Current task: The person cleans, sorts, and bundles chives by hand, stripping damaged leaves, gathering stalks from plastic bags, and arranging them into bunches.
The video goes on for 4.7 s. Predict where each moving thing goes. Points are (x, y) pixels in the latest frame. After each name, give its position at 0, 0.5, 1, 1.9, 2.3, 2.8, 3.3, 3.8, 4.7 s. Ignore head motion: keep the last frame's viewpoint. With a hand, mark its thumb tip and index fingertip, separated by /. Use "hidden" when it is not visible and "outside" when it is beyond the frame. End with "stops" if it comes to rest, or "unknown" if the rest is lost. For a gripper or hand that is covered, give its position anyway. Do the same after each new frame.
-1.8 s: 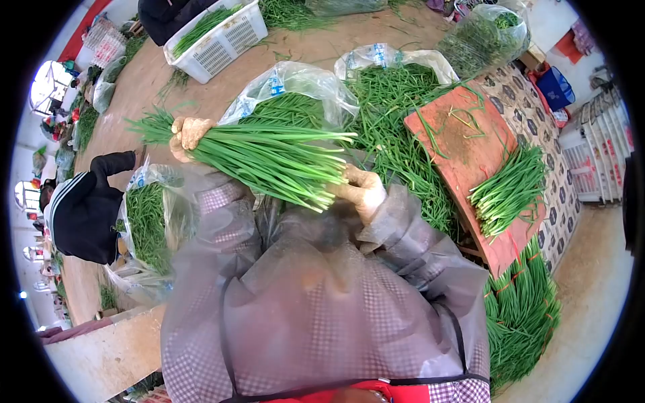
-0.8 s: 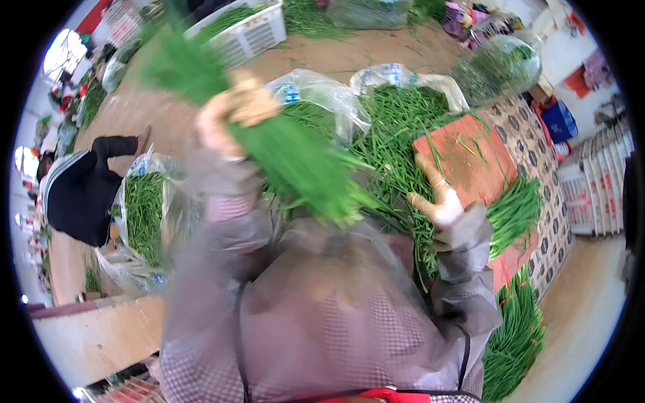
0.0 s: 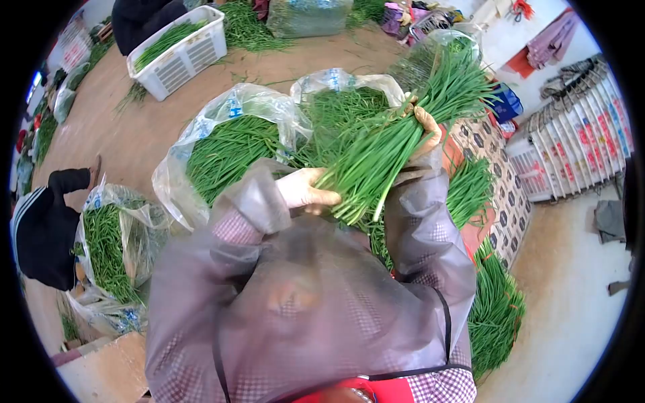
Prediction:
bunch of green chives: (398, 139) (408, 149) (407, 143) (419, 145) (417, 149) (419, 149) (438, 161) (428, 158) (408, 154)
left hand: (341, 198)/(344, 179) (279, 169)/(295, 170) (335, 140)/(341, 140) (335, 173)/(333, 180) (339, 167)/(339, 159) (348, 170)/(340, 169) (297, 232)/(294, 230) (357, 177)/(356, 166) (337, 170)/(343, 166)
right hand: (421, 111)/(411, 97) (436, 122)/(425, 109) (430, 125)/(425, 112) (457, 132)/(452, 119) (457, 133)/(452, 118) (449, 134)/(443, 115) (474, 151)/(470, 136) (463, 147)/(459, 126) (440, 131)/(434, 121)

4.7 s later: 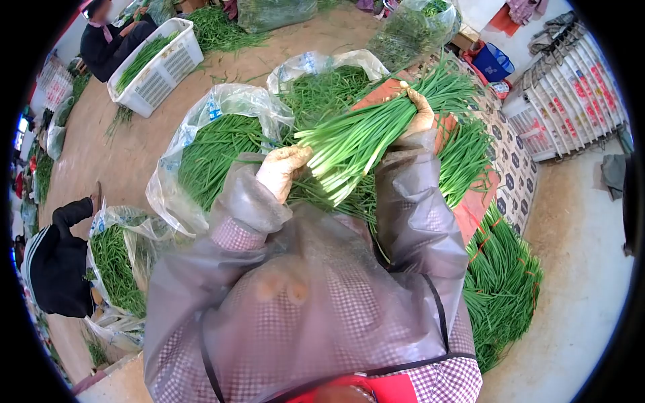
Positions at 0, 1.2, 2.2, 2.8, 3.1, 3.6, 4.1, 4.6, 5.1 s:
bunch of green chives: (383, 123) (401, 119) (434, 128) (444, 135) (440, 136) (429, 125) (431, 130) (435, 134) (423, 147)
left hand: (305, 152)/(313, 147) (344, 162)/(362, 149) (299, 196)/(298, 203) (330, 177)/(326, 196) (344, 169)/(349, 149) (365, 171)/(383, 168) (354, 168)/(362, 172) (354, 152)/(356, 157) (326, 123)/(337, 118)
right hand: (413, 92)/(405, 84) (430, 89)/(421, 82) (473, 103)/(463, 86) (482, 112)/(474, 94) (477, 109)/(466, 90) (473, 107)/(468, 91) (476, 114)/(471, 94) (484, 117)/(479, 97) (466, 105)/(449, 80)

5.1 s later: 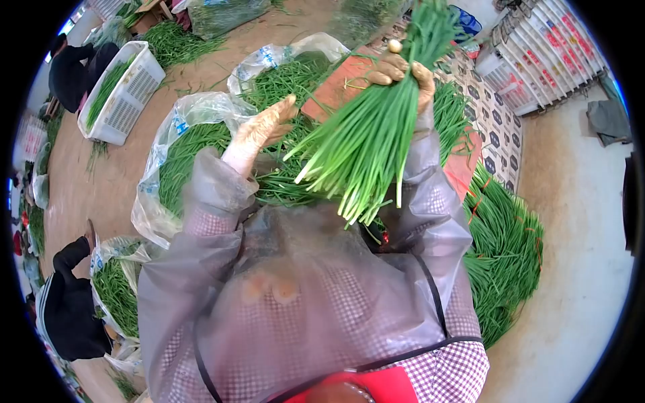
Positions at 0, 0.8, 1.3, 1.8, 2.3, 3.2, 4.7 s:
bunch of green chives: (383, 121) (292, 155) (277, 144) (288, 143) (287, 135) (263, 133) (218, 102)
left hand: (274, 118)/(290, 110) (280, 266)/(305, 227) (276, 230)/(295, 207) (293, 210)/(310, 190) (293, 187)/(312, 178) (274, 177)/(291, 168) (247, 173)/(253, 149)
right hand: (422, 67)/(399, 45) (290, 142)/(276, 128) (263, 127)/(270, 101) (295, 111)/(288, 115) (313, 193)/(310, 193) (294, 167)/(292, 174) (327, 165)/(321, 156)

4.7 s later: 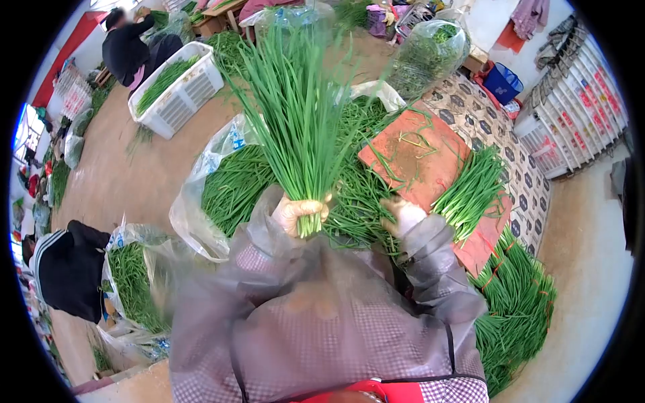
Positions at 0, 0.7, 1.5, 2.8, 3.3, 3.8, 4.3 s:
bunch of green chives: (300, 136) (313, 139) (345, 135) (356, 141) (360, 107) (414, 161) (511, 188)
left hand: (317, 208)/(323, 186) (322, 221)/(321, 195) (310, 208)/(310, 182) (275, 162)/(288, 130) (340, 180)/(340, 160) (386, 228)/(392, 214) (489, 223)/(489, 212)
right hand: (380, 213)/(376, 204) (416, 104)/(408, 104) (497, 106)/(494, 101) (490, 193)/(480, 184) (348, 209)/(338, 186) (418, 159)/(389, 146) (522, 164)/(511, 153)

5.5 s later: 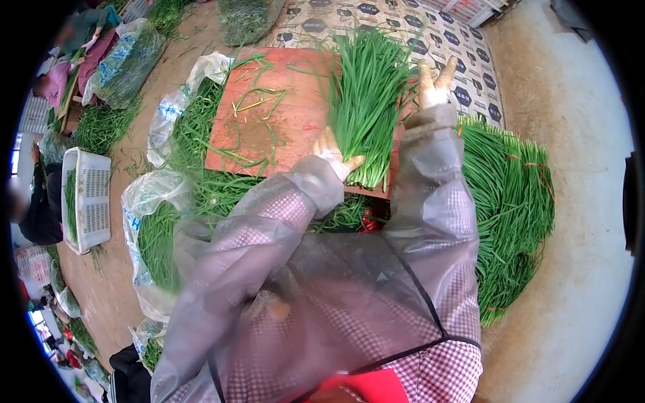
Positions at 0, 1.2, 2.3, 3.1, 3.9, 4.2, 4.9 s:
bunch of green chives: (366, 109) (264, 110) stops
large clear plastic bag of chives: (159, 237) (166, 247) (173, 244) (171, 250) (162, 241) (156, 224) (144, 236)
left hand: (362, 160)/(324, 129) (121, 293)/(122, 287) (194, 250)/(166, 240) (189, 271)/(167, 255) (137, 230)/(133, 218) (123, 213)/(115, 199) (185, 236)/(173, 225)
right hand: (410, 62)/(441, 61) (261, 129)/(256, 120) (183, 236)/(177, 223) (212, 220)/(209, 222) (154, 205)/(157, 206) (166, 178)/(163, 167) (176, 212)/(179, 205)

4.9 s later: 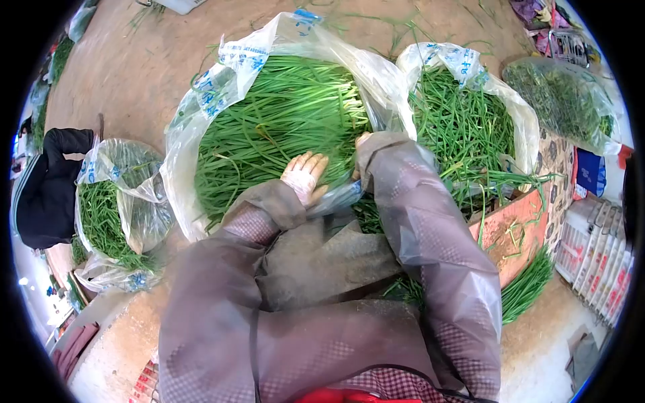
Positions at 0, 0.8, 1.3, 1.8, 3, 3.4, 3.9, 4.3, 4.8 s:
large clear plastic bag of chives: (282, 123) (276, 127) (268, 125) stops
handful of green chives: hidden hidden (316, 168) (320, 154) (284, 135) (284, 146) (271, 163) (255, 174) (285, 179)
left hand: (325, 188)/(326, 158) (322, 194)/(319, 152) (316, 190)/(310, 148) (303, 169)/(296, 141) (286, 165)/(271, 122) (277, 173)/(273, 138) (280, 192)/(272, 144) (274, 202)/(272, 161) (269, 189)/(255, 166)
right hand: (363, 171)/(366, 159) (366, 169)/(366, 153) (347, 166)/(359, 149) (343, 104)/(332, 126) (281, 141)/(304, 92) (292, 148)/(297, 94) (279, 162)/(261, 121) (245, 196)/(242, 150) (274, 156)/(276, 138)

